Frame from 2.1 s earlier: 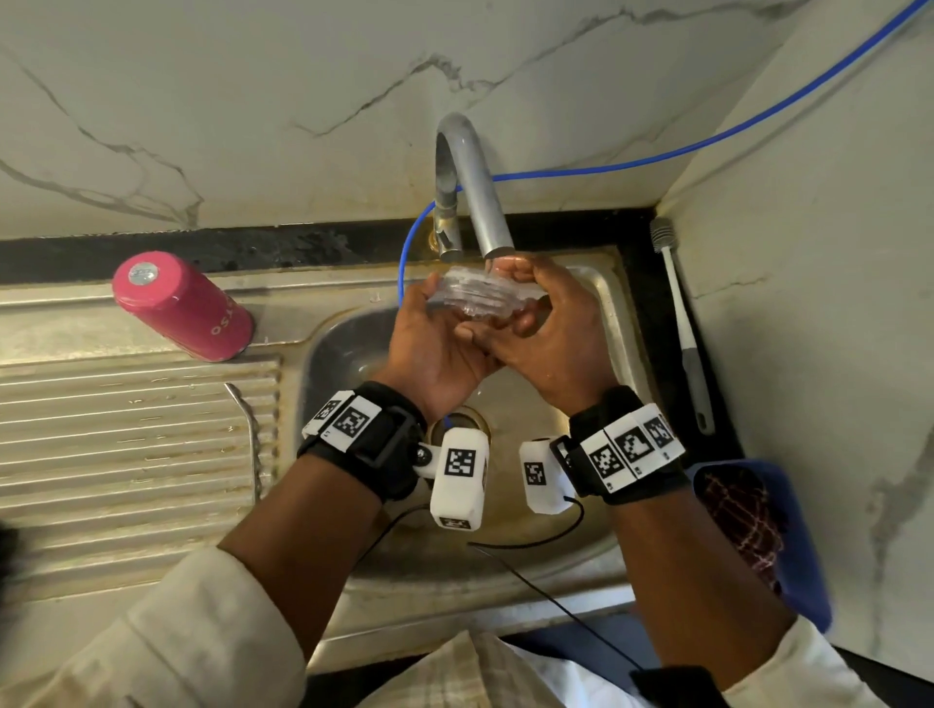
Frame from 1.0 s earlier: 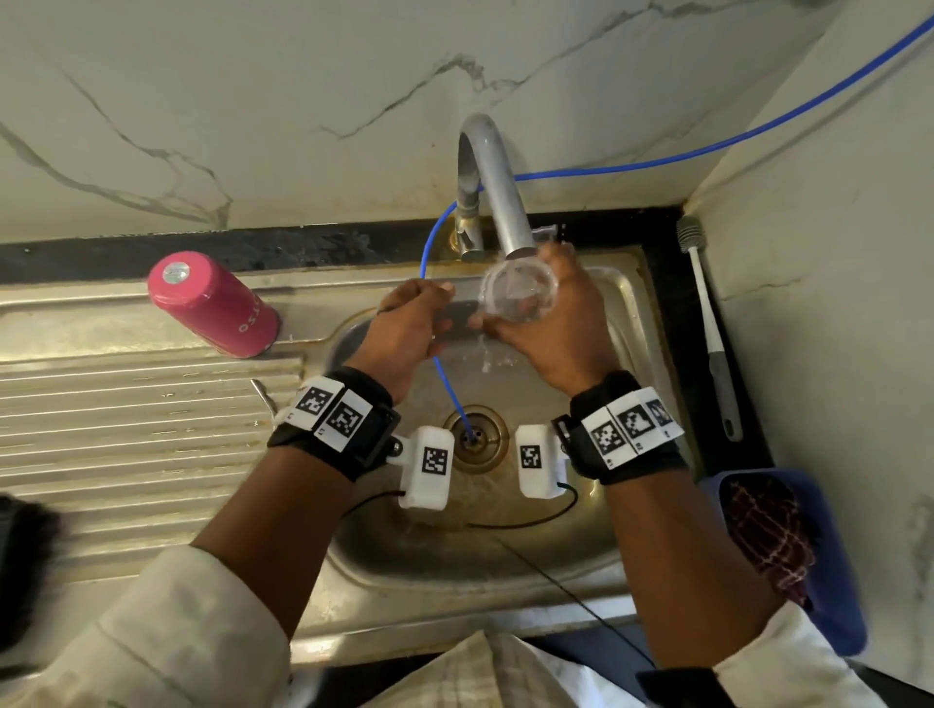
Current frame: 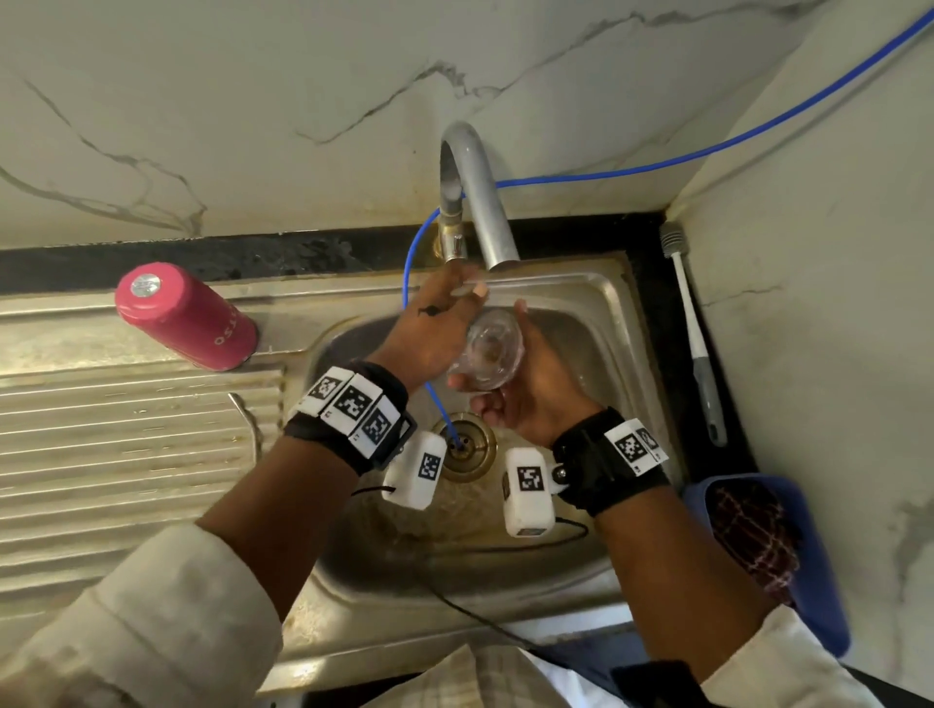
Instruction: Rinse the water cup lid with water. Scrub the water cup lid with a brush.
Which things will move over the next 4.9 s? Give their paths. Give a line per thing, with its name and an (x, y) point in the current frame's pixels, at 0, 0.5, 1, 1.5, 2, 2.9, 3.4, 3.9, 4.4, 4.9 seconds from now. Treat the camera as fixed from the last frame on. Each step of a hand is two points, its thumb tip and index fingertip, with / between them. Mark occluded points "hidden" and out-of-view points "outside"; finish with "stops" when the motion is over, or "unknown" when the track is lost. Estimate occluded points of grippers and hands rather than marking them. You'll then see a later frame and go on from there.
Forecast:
clear round plastic cup lid: (490, 347) (509, 333) (522, 349) (489, 353) (459, 346) (418, 349) (379, 354) (397, 358) (418, 391) (425, 394)
grey and white bottle brush: (696, 337) (696, 337) (685, 342) (619, 365) (560, 425) (558, 462) (545, 498) (496, 483) (600, 394) (576, 460)
left hand: (482, 287)/(483, 276) (511, 330)/(503, 319) (502, 325)/(513, 331) (470, 339)/(478, 346) (435, 340)/(450, 340) (398, 320)/(425, 325) (348, 329)/(401, 336) (359, 335)/(423, 342) (391, 351)/(444, 371) (381, 346)/(452, 380)
right hand: (517, 300)/(457, 351) (595, 308)/(599, 336) (673, 355)/(688, 354) (586, 381)/(611, 358) (563, 440)/(558, 381) (557, 461)/(547, 403) (534, 493)/(521, 433) (517, 474)/(461, 433) (560, 350)/(531, 349) (520, 408)/(499, 394)

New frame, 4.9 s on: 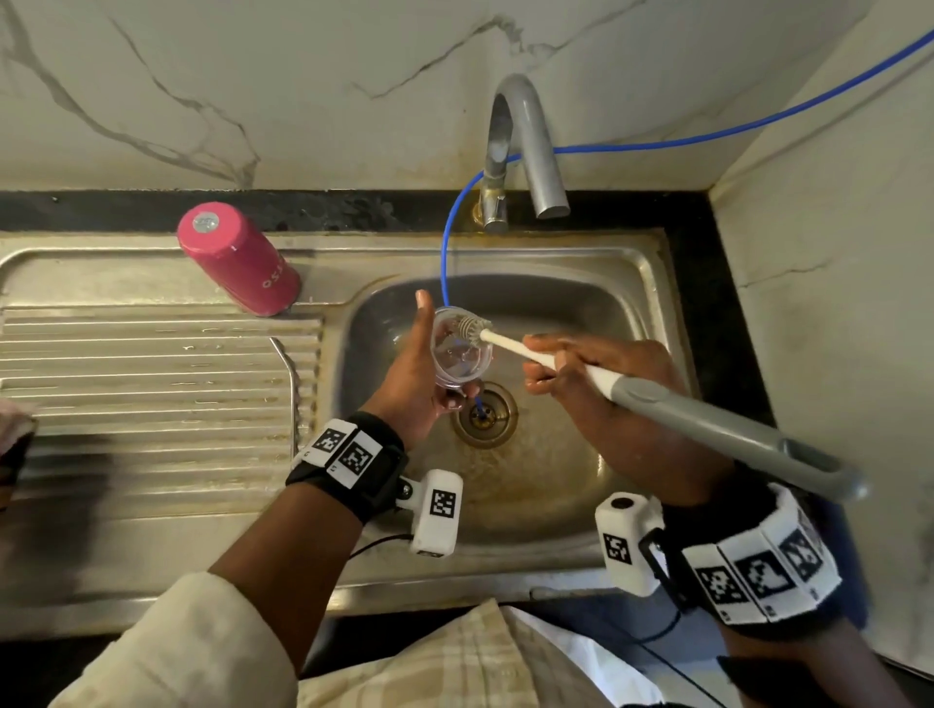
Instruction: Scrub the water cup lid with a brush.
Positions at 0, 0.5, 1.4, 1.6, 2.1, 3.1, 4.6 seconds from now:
clear round plastic cup lid: (460, 346) (465, 349) (465, 338) (466, 333) (469, 331) (481, 321) (455, 331)
grey and white bottle brush: (617, 387) (639, 387) (634, 384) (641, 390) (631, 391) (668, 376) (610, 411)
left hand: (422, 294)/(486, 335) (425, 296)/(486, 341) (428, 286)/(487, 333) (430, 282)/(487, 332) (433, 279)/(488, 324) (465, 271)/(496, 309) (429, 291)/(482, 311)
right hand: (560, 349)/(538, 339) (570, 353)/(541, 351) (578, 341)/(545, 334) (579, 353)/(542, 348) (585, 339)/(550, 343) (613, 340)/(571, 354) (566, 359)/(540, 367)

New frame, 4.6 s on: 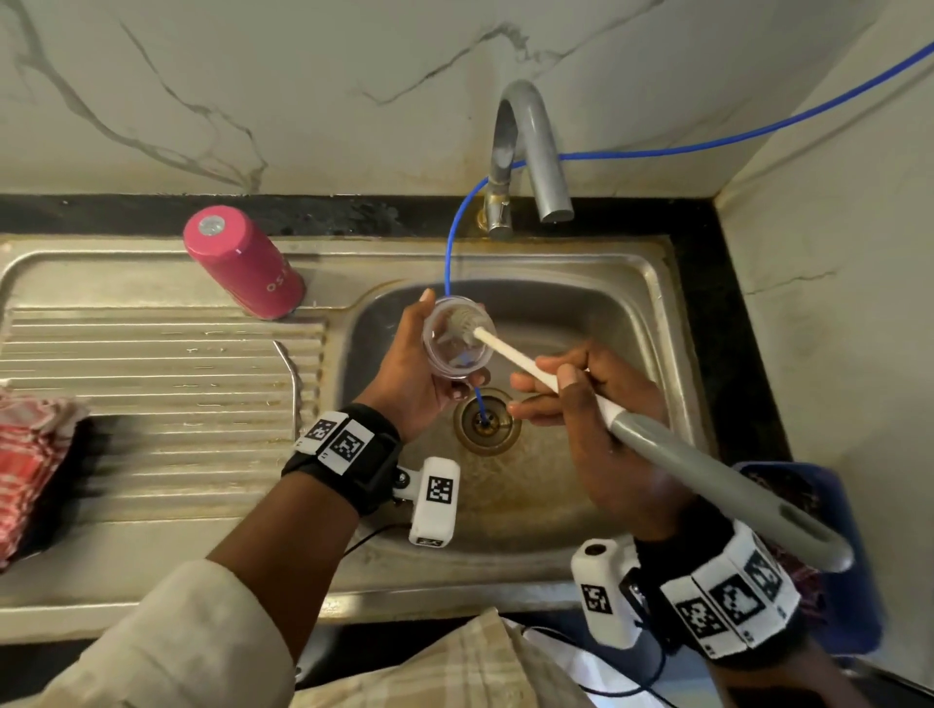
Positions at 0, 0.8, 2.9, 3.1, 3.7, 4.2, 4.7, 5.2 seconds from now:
clear round plastic cup lid: (458, 336) (461, 329) hidden (454, 312) (457, 319) (454, 328) (442, 312) (443, 323)
grey and white bottle brush: (614, 418) (621, 412) (605, 408) (546, 441) (578, 426) (565, 428) (604, 418) (559, 455)
right hand: (570, 364)/(544, 372) (572, 361)/(545, 363) (532, 368)/(496, 367) (503, 399)/(482, 372) (535, 382)/(507, 358) (513, 398)/(489, 374) (538, 364)/(501, 354) (520, 400)/(493, 377)

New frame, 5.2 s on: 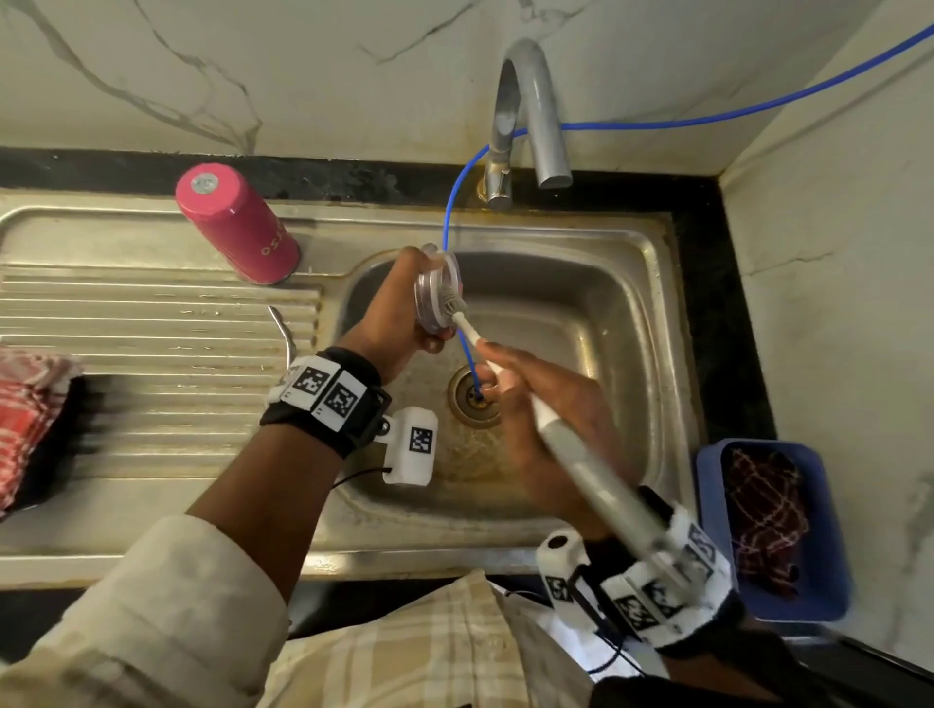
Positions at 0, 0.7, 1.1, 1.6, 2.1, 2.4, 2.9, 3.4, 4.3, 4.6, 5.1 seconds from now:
clear round plastic cup lid: (438, 290) (435, 298) (440, 290) (456, 289) (445, 287) (449, 294) (448, 300) (481, 278) (474, 286) (461, 290) (443, 273)
grey and white bottle brush: (547, 422) (607, 389) (547, 422) (525, 439) (561, 417) (599, 384) (551, 410) (556, 389) (573, 407) (607, 381) (605, 345)
left hand: (434, 252)/(460, 282) (429, 256)/(462, 274) (429, 244)/(467, 267) (441, 231)/(470, 286) (438, 268)/(469, 265) (437, 252)/(464, 291) (445, 258)/(467, 281) (479, 224)/(472, 248) (465, 226)/(490, 285) (453, 244)/(465, 260) (440, 239)/(468, 260)
right hand: (511, 366)/(485, 344) (550, 346)/(510, 341) (507, 373)/(488, 344) (486, 399)/(469, 361) (513, 370)/(488, 345) (533, 341)/(495, 335) (513, 357)/(487, 352) (529, 356)/(513, 361) (525, 345)/(507, 334) (544, 335)/(512, 330) (539, 305)/(506, 310)

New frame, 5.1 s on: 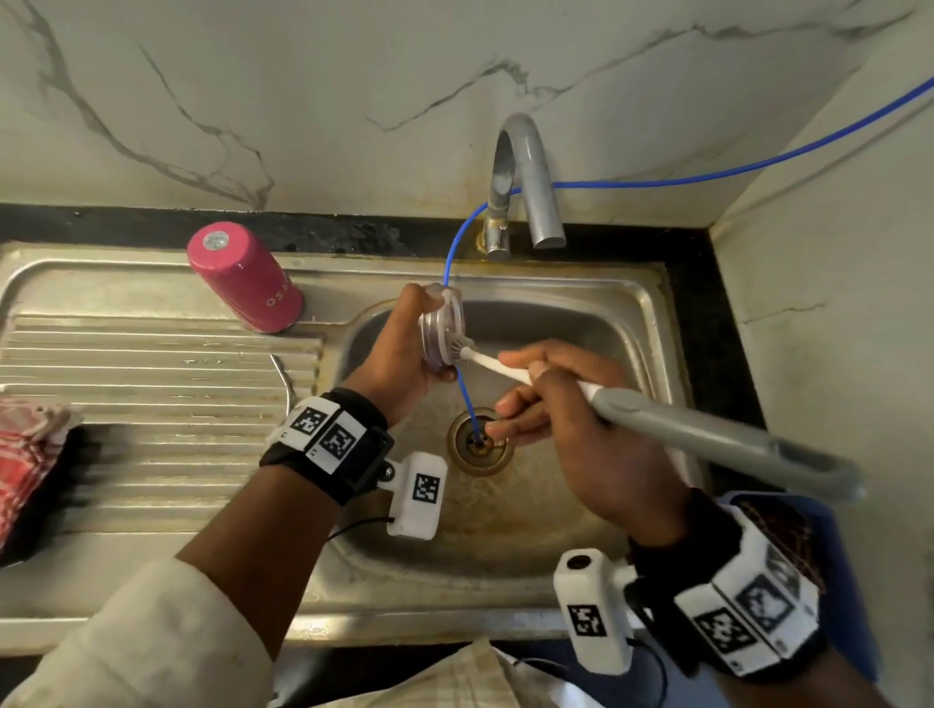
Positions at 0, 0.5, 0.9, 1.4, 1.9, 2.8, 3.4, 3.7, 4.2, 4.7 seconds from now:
clear round plastic cup lid: (442, 326) (454, 333) (439, 330) (454, 348) (459, 341) (455, 362) (451, 362) (450, 363) (460, 356) (464, 354)
grey and white bottle brush: (603, 400) (568, 432) (538, 467) (606, 436) (561, 465) (612, 434) (612, 429) (563, 467) (589, 462) (641, 439)
left hand: (440, 295)/(467, 312) (456, 291)/(478, 327) (427, 292)/(463, 320) (450, 297)/(479, 331) (433, 297)/(472, 351) (450, 324)/(465, 360) (451, 326)/(462, 340) (435, 306)/(464, 370) (436, 310)/(472, 338) (456, 321)/(473, 324)
right hand: (536, 360)/(504, 364) (517, 376)/(489, 376) (494, 417)/(474, 390) (557, 390)/(534, 359) (513, 419)/(494, 398) (547, 396)/(513, 395) (556, 396)/(522, 396) (516, 426)/(499, 409) (538, 417)/(518, 403) (583, 390)/(549, 387)

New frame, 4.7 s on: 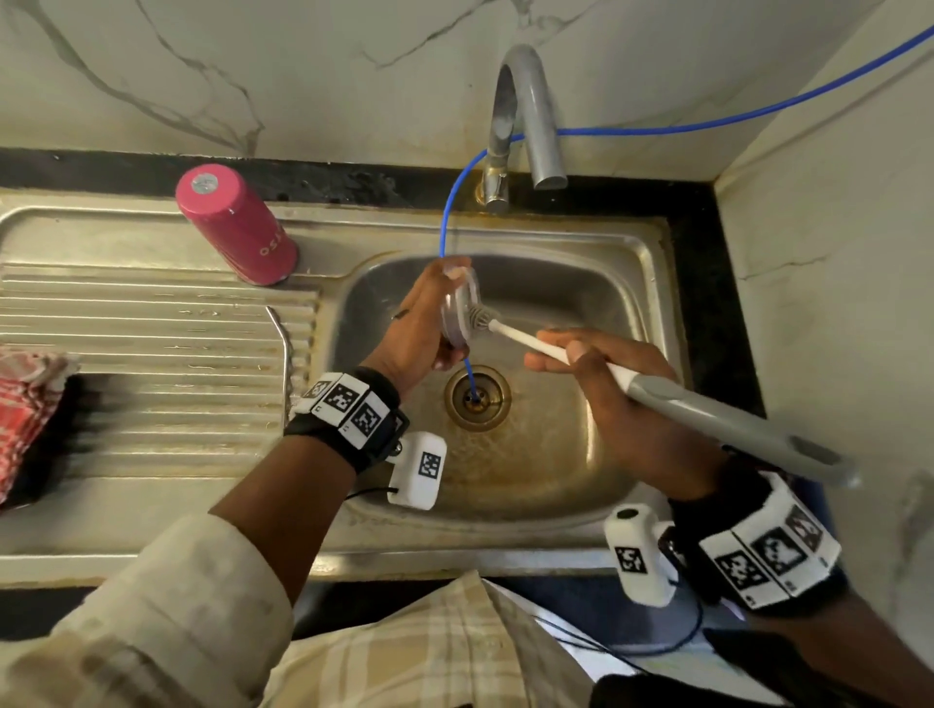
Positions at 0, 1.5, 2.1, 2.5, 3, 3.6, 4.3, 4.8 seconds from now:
clear round plastic cup lid: (461, 304) (449, 328) (443, 319) (458, 324) (492, 326) (489, 311) (472, 312) (466, 297)
grey and white bottle brush: (635, 384) (662, 375) (695, 388) (586, 414) (640, 440) (627, 373) (651, 374) (680, 391)
left hand: (453, 269)/(471, 275) (428, 279)/(479, 317) (428, 262)/(457, 342) (425, 269)/(487, 341) (472, 265)/(509, 333) (471, 260)/(488, 302) (453, 277)/(478, 291) (440, 256)/(456, 279)
right hand: (580, 335)/(545, 334) (594, 340)/(555, 357) (620, 334)/(584, 299) (538, 355)/(510, 369) (598, 352)/(548, 338) (587, 320)/(550, 295) (601, 321)/(553, 298) (623, 339)/(570, 313)

